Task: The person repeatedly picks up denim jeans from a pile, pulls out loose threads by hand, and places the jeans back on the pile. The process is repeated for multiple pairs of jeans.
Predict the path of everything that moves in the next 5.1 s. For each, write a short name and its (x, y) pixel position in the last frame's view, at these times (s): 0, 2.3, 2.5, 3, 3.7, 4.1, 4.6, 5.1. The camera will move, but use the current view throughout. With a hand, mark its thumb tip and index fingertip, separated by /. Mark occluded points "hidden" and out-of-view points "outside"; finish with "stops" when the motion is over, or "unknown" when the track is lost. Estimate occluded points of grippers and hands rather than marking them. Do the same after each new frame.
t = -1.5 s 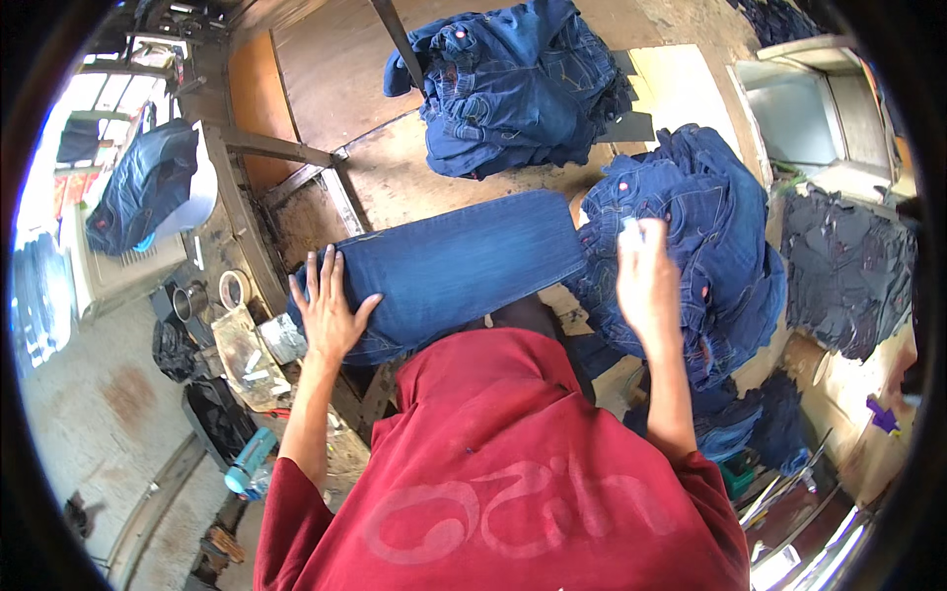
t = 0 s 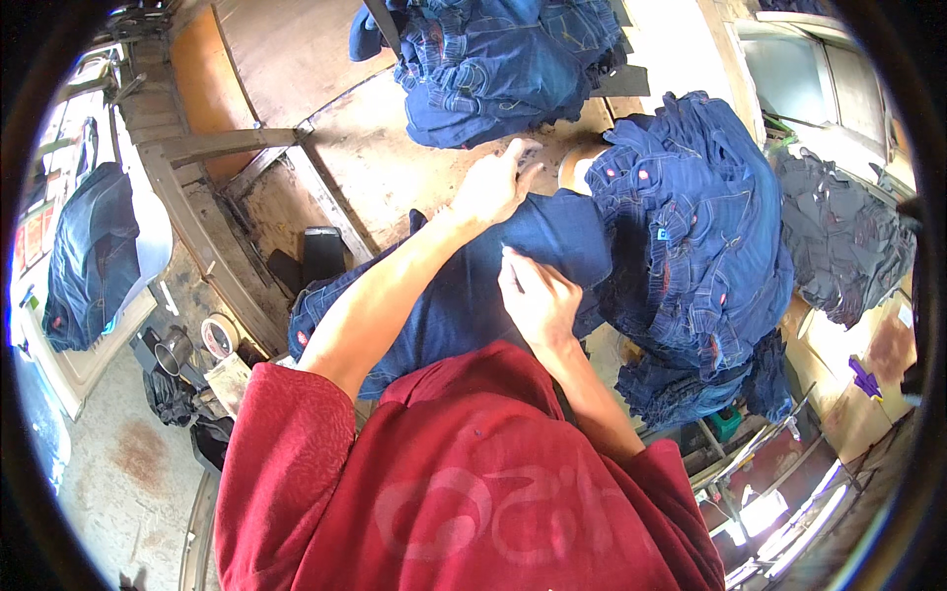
dark blue denim jeans: (459, 293) (465, 286) (465, 288) (465, 286) (452, 288) (445, 292) (440, 297) (429, 300)
small white-handled blade tool: (507, 254) (514, 255) (519, 268) (520, 257) (624, 279) (627, 255) (545, 280) (389, 306)
left hand: (540, 167)/(537, 144) (535, 166)/(531, 147) (534, 167)/(529, 149) (534, 165)/(529, 148) (460, 201)/(433, 181) (397, 273)/(378, 252) (401, 275)/(397, 249) (395, 272)/(390, 262)
right hand: (510, 265)/(511, 263) (515, 261)/(518, 263) (516, 265)/(519, 267) (519, 261)/(521, 264) (613, 265)/(610, 282) (608, 235)/(606, 250) (540, 287)/(552, 272) (390, 315)/(386, 306)

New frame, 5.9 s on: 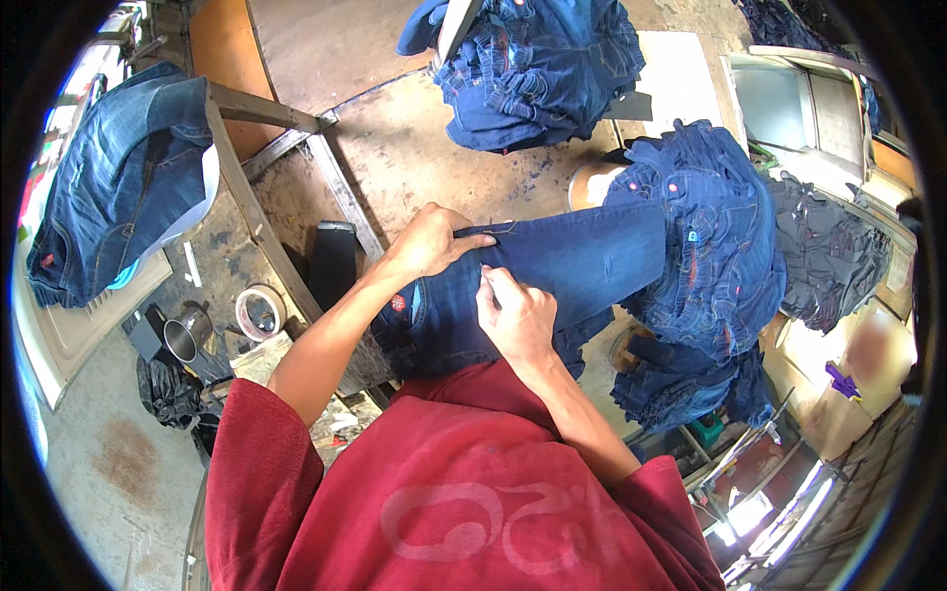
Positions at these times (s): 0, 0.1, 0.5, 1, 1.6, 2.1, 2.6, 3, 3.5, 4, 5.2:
small white-handled blade tool: (487, 275) (486, 280) (488, 282) (492, 284) (492, 279) (501, 289) (494, 286) (495, 292) (498, 282) (503, 282) (541, 287)
left hand: (486, 244)/(472, 237) (486, 244)/(472, 237) (489, 242)/(474, 234) (487, 241)/(469, 235) (486, 241)/(469, 235) (486, 235)/(473, 230) (483, 235)/(466, 229) (482, 235)/(467, 229) (482, 234)/(463, 234) (482, 233)/(467, 228) (417, 340)/(395, 335)
right hand: (487, 284)/(489, 281) (489, 288)/(490, 282) (488, 289)/(490, 283) (489, 284)/(491, 281) (490, 285)/(492, 281) (494, 290)/(498, 287) (493, 294)/(496, 293) (494, 295)/(497, 291) (497, 293)/(499, 289) (497, 293)/(500, 288) (536, 287)/(544, 290)

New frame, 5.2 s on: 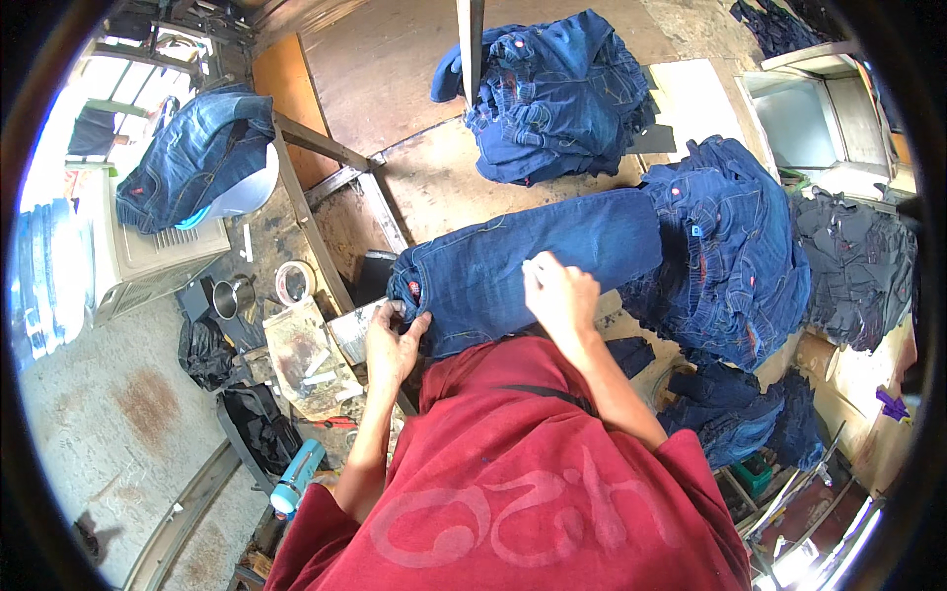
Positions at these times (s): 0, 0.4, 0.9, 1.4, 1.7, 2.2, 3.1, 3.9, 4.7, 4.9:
dark blue denim jeans: (515, 266) (523, 263) (520, 268) (520, 270) (519, 269) (518, 268) (514, 265) (512, 266) (538, 253) (553, 243)
small white-handled blade tool: (531, 267) (557, 272) (564, 294) (563, 302) (562, 305) (548, 307) (501, 319) (489, 313) (600, 239) (594, 242)
left hand: (423, 317)/(406, 315) (453, 293)/(460, 289) (464, 322)/(478, 312) (454, 328)/(471, 317) (453, 330)/(467, 309) (450, 332)/(462, 310) (457, 338)/(465, 310) (460, 335)/(467, 307) (487, 227)/(462, 223) (513, 281)/(478, 266)
right hand: (526, 267)/(536, 271) (555, 273)/(560, 276) (550, 289)/(556, 290) (551, 297)/(556, 297) (549, 299)/(556, 298) (535, 305)/(543, 302) (499, 313)/(512, 323) (485, 309)/(495, 313) (587, 246)/(600, 247) (581, 248)/(592, 251)

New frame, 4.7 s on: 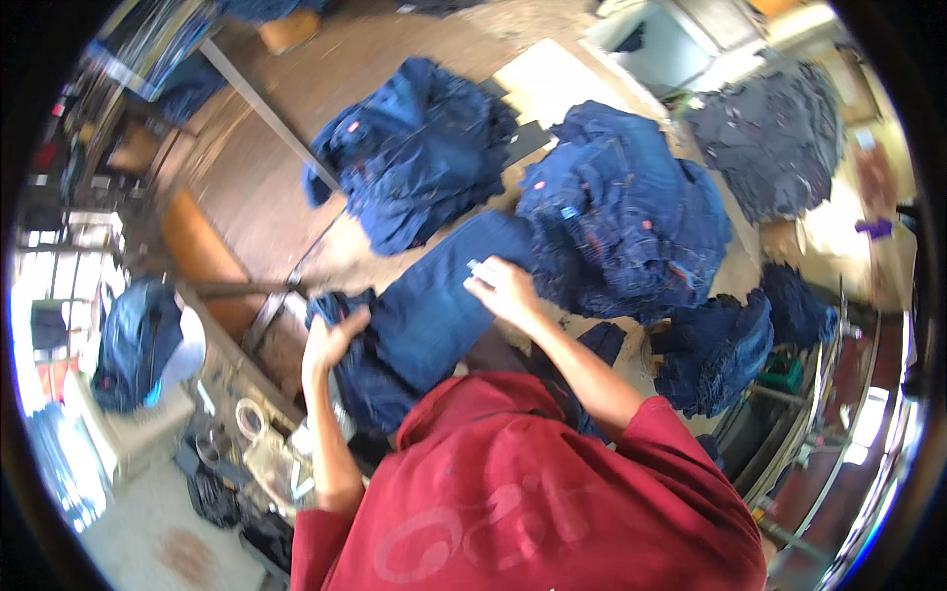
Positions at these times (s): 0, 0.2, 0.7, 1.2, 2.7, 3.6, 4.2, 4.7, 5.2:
dark blue denim jeans: (422, 313) (429, 299) (437, 295) (430, 297) (436, 282) (431, 289) stops
small white-handled blade tool: (478, 270) (474, 276) (473, 276) (456, 281) (444, 296) (456, 295) (478, 299) (455, 314) (462, 316)
left hand: (366, 313)/(349, 317) (410, 346)/(381, 346) (422, 331)/(421, 326) (415, 331)/(416, 328) (411, 330)/(408, 324) (427, 284)/(460, 294) (429, 294)/(448, 292) (416, 297)/(446, 289) (416, 302)/(441, 295)
right hand: (468, 283)/(482, 276) (463, 287)/(477, 284) (458, 283)/(473, 284) (450, 302)/(459, 280) (454, 302)/(461, 295) (461, 305)/(469, 300) (483, 307)/(488, 303) (463, 316)/(466, 313) (469, 333)/(463, 324)

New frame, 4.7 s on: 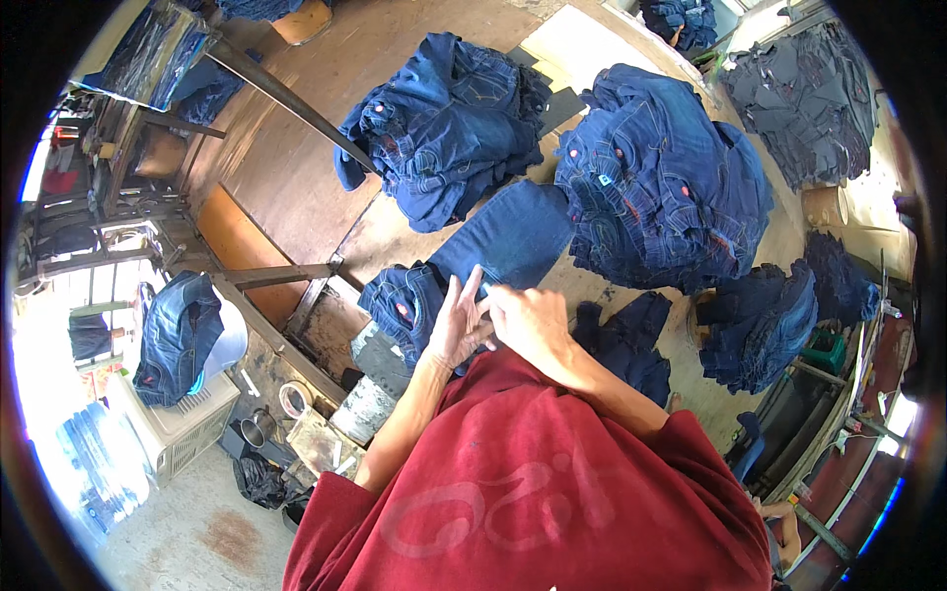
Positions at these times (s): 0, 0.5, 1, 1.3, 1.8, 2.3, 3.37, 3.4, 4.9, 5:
dark blue denim jeans: (466, 263) (466, 263) (472, 285) (483, 268) (516, 216) (480, 269) (464, 310) (462, 310) (468, 299) (469, 299)
small white-handled blade tool: (490, 290) (497, 291) (579, 223) (580, 168) (642, 175) (517, 329) (442, 320) (440, 317) (443, 305) (444, 309)
left hand: (450, 274)/(482, 263) (451, 278)/(477, 270) (451, 366)/(437, 378) (478, 356)/(428, 349) (552, 260)/(549, 248) (398, 290)/(418, 275) (445, 244)/(430, 270) (445, 244)/(424, 271) (433, 231)/(425, 256) (432, 231)/(425, 255)
right hand: (498, 291)/(501, 287) (504, 308)/(499, 299) (567, 221)/(575, 233) (558, 172)/(568, 181) (617, 164)/(619, 181) (503, 348)/(506, 331) (454, 328)/(447, 321) (451, 326)/(443, 319) (450, 313)/(447, 311) (454, 320)/(452, 319)

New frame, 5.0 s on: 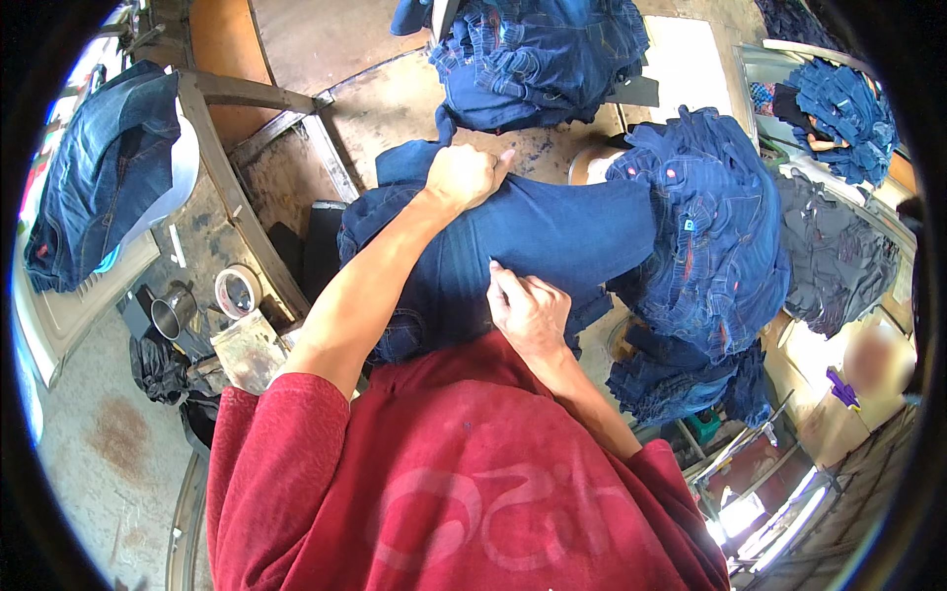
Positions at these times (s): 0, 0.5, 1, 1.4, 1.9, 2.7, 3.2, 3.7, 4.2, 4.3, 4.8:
dark blue denim jeans: (496, 244) (495, 246) (495, 248) (496, 245) (494, 247) (498, 271) (508, 265) (519, 265) (521, 273) (521, 267) (519, 263)
small white-handled blade tool: (494, 263) (497, 271) (503, 282) (505, 280) (504, 273) (500, 260) (511, 261) (591, 278) (545, 355) (571, 355) (545, 330)
left hand: (514, 158)/(482, 174) (512, 158)/(479, 175) (512, 159)/(478, 176) (512, 159)/(481, 176) (513, 166)/(478, 175) (416, 347)/(410, 322) (466, 335)/(446, 295) (468, 310)/(484, 287) (477, 357)/(494, 322) (480, 352)/(496, 315) (472, 359)/(490, 323)
right hand: (499, 282)/(499, 281) (504, 287)/(501, 281) (505, 284)/(504, 283) (506, 284)/(507, 283) (507, 280)/(508, 271) (488, 279)/(506, 253) (495, 288)/(519, 252) (575, 290)/(593, 272) (548, 365)/(550, 354) (564, 365)/(568, 354) (539, 353)/(546, 342)

